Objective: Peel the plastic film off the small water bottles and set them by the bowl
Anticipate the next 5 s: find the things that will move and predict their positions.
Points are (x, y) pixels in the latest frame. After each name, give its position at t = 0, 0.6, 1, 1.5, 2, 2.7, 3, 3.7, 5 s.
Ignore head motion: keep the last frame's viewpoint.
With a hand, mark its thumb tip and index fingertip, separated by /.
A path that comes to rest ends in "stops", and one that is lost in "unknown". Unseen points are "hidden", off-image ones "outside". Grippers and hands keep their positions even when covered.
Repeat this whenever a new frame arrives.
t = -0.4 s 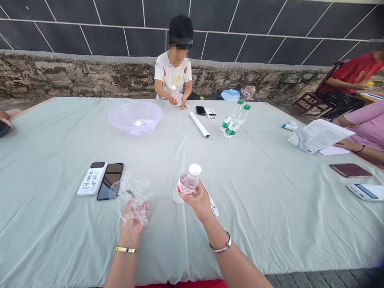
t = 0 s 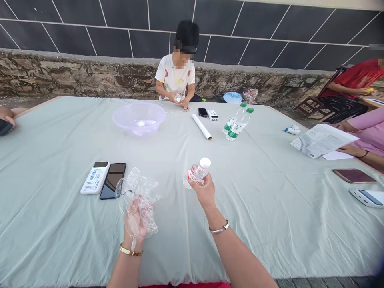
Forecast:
small water bottle with red label: (196, 174) (199, 171) (191, 128) stops
clear plastic film: (141, 201) (153, 206) (161, 221) (171, 224) (157, 196) (166, 201) (165, 194) (164, 197) (156, 183)
right hand: (190, 179)/(198, 171) (191, 177)/(200, 168) (180, 200)/(188, 176) (186, 187)/(185, 190) (178, 208)/(180, 211) (180, 192)/(182, 191) (167, 201)/(166, 197) (171, 201)/(169, 193) (182, 151)/(187, 147)

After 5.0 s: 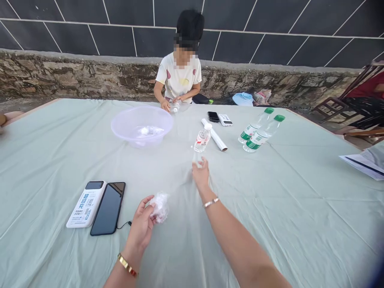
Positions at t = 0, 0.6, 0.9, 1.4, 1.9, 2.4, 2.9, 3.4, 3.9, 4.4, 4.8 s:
small water bottle with red label: (175, 106) (175, 106) (175, 106) (175, 106) (175, 106) (175, 106) (175, 106) (183, 129) (183, 232) outside hidden
clear plastic film: (159, 207) (147, 129) (144, 130) (144, 130) (144, 130) (144, 130) (144, 130) hidden hidden hidden hidden
clear plastic film: hidden hidden hidden hidden hidden (183, 133) (183, 133) (184, 128) (183, 198) (184, 232) outside
white utility knife: (232, 240) (232, 240) (232, 240) (232, 240) (232, 240) (232, 240) (232, 240) (232, 240) (232, 240) (255, 236) (211, 226)
left hand: (157, 202)/(155, 199) (145, 127)/(146, 128) (172, 204)/(170, 203) (180, 236)/(181, 237) (179, 236)/(181, 238) (180, 237)/(182, 240) (182, 240)/(185, 243) (187, 247)/(190, 253) (169, 233)/(165, 217) unknown
right hand: (191, 168)/(198, 162) (179, 198)/(178, 186) (180, 196)/(179, 185) (183, 215)/(180, 203) (206, 238)/(205, 224) (225, 234)/(235, 221) (185, 176)/(189, 165) (178, 139)/(187, 138) (176, 210)/(179, 202) (244, 238)/(248, 225) (213, 225)/(202, 225)

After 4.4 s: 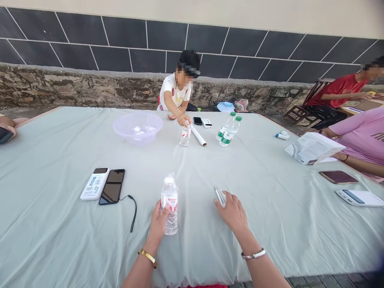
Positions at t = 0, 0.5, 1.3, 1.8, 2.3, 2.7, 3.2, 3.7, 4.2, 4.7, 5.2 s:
small water bottle with red label: (166, 179) (170, 206) (164, 200) (173, 203) (161, 199) (159, 195) (155, 190) (151, 186) (152, 188) (146, 195) (146, 194)
clear plastic film: (168, 184) (167, 203) (161, 200) (169, 201) (164, 196) (164, 189) (157, 188) (154, 185) (156, 189) (156, 198) (152, 196)
white utility knife: (221, 198) (189, 188) (203, 191) stops
right hand: (214, 200)/(218, 194) (190, 188)/(184, 190) (203, 194)/(200, 190) (172, 193)/(176, 194) (176, 184)/(180, 191) (166, 202)/(173, 207) (163, 202)/(168, 208) (169, 200)/(171, 206) (171, 203)/(175, 204) (177, 201)/(178, 202) (178, 190)/(178, 190)

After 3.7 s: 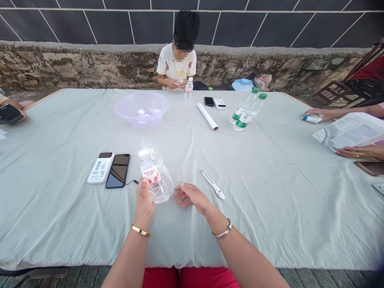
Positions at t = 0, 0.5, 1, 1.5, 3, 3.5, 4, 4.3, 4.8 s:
small water bottle with red label: (154, 177) (156, 179) (150, 185) (151, 187) (186, 177) (168, 196) (169, 195) (164, 193) (178, 187)
clear plastic film: (159, 172) (162, 176) (162, 185) (158, 183) (158, 181) (170, 182) (176, 195) (172, 194) (156, 175)
left hand: (147, 177)/(152, 179) (147, 177)/(154, 176) (139, 179)/(154, 173) (141, 181)/(156, 177) (184, 202)/(174, 181) (167, 190)/(167, 176) (163, 182)/(170, 182) (154, 181)/(166, 179) (166, 180)/(170, 177)
right hand: (176, 187)/(178, 194) (178, 190)/(182, 191) (184, 188)/(185, 189) (186, 178)/(186, 178) (178, 182)/(187, 170) (185, 189)/(187, 175) (180, 187)/(172, 184) (183, 184)/(182, 179) (172, 194)/(174, 182)

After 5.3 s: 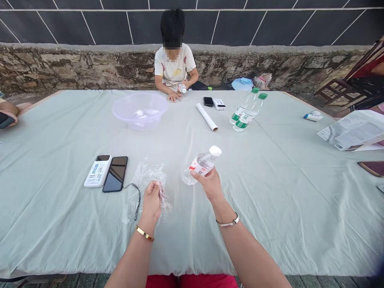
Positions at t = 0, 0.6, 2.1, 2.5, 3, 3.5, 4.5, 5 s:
small water bottle with red label: (201, 166) hidden (210, 154) (210, 154) (210, 154) (210, 154) (211, 155) (198, 115)
clear plastic film: (148, 190) (165, 192) (173, 195) (171, 205) (166, 187) (159, 160) (138, 114) (138, 114)
left hand: (163, 181)/(161, 188) (157, 179)/(169, 196) (154, 219)/(153, 224) (167, 192)/(165, 195) (163, 184)/(163, 182) (163, 156)/(161, 155) (181, 193)/(180, 193) (190, 216)/(192, 222)

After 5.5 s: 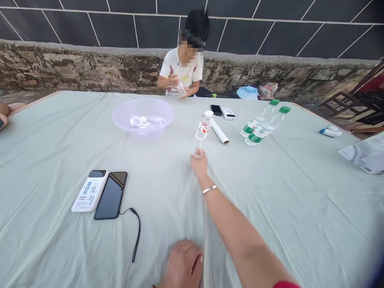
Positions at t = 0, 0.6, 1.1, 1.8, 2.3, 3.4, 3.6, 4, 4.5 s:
small water bottle with red label: (179, 86) (179, 86) (179, 86) (188, 120) (187, 129) outside outside (189, 282) (191, 279)
white utility knife: (226, 216) (226, 216) (226, 216) hidden hidden (221, 208) (215, 205) (209, 222) (227, 286)
right hand: (190, 163)/(191, 157) (188, 216)/(183, 214) (189, 206)/(184, 202) (182, 130)/(196, 128) (181, 138)/(188, 136) (225, 212)/(224, 208) (218, 210)/(216, 208) (212, 224)/(203, 217) (230, 281)/(218, 272)

